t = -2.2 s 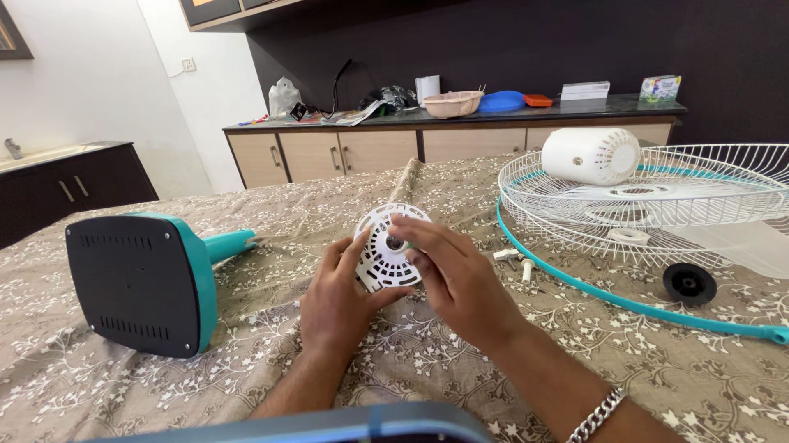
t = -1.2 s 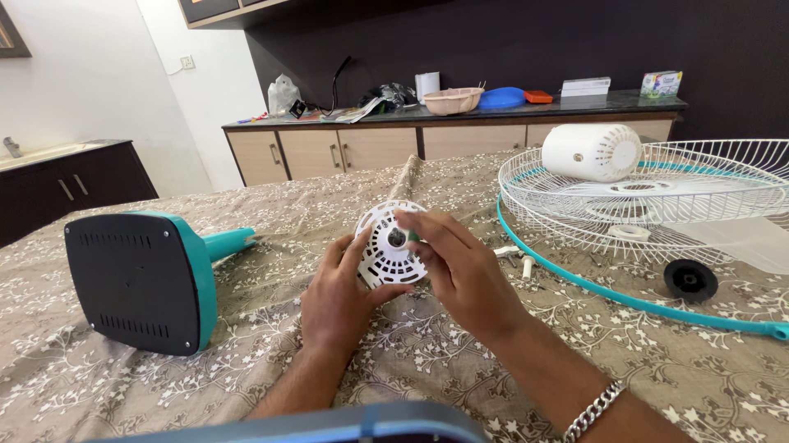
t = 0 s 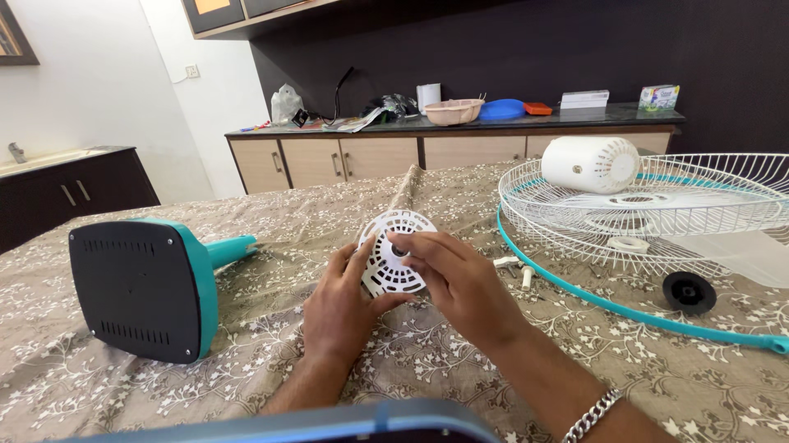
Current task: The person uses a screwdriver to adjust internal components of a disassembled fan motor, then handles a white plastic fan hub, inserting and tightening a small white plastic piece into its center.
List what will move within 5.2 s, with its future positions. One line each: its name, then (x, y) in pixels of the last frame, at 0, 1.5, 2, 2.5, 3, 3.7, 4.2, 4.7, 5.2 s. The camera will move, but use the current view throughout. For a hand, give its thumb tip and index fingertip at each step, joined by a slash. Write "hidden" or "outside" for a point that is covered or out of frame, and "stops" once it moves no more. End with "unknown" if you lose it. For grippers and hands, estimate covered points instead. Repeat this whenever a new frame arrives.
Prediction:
right hand: (408, 266)/(395, 238) (408, 265)/(399, 233) (405, 268)/(394, 236) (405, 275)/(397, 233) (399, 270)/(387, 231) (406, 265)/(394, 230) (405, 272)/(394, 232) (408, 265)/(402, 238) (402, 272)/(396, 258)

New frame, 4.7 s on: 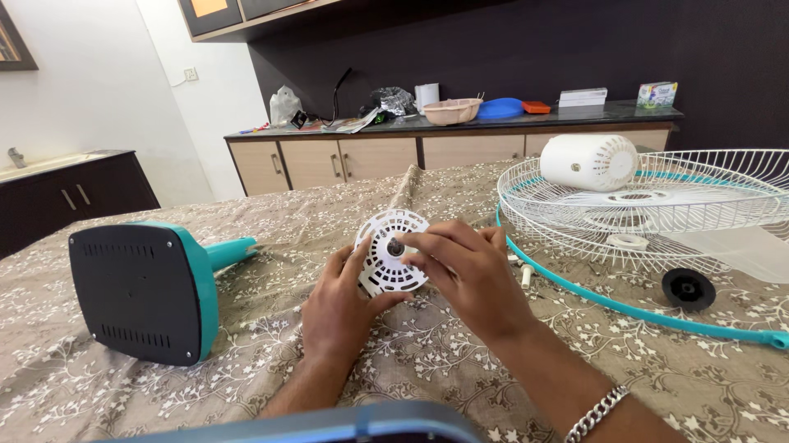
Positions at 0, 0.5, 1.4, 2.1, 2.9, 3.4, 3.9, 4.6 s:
fan motor with white vented cover: (393, 253) (392, 252) (408, 260) (400, 256) (403, 259) (403, 260) stops
green-handled screwdriver: hidden hidden (461, 262) (552, 265) (507, 238) (469, 251) (464, 249) (454, 244)
right hand: (408, 266)/(402, 238) (402, 272)/(396, 259) (438, 264)/(434, 264) (525, 288)/(539, 286) (487, 250)/(490, 253) (441, 263)/(446, 265) (437, 255)/(433, 251) (432, 255)/(429, 259)

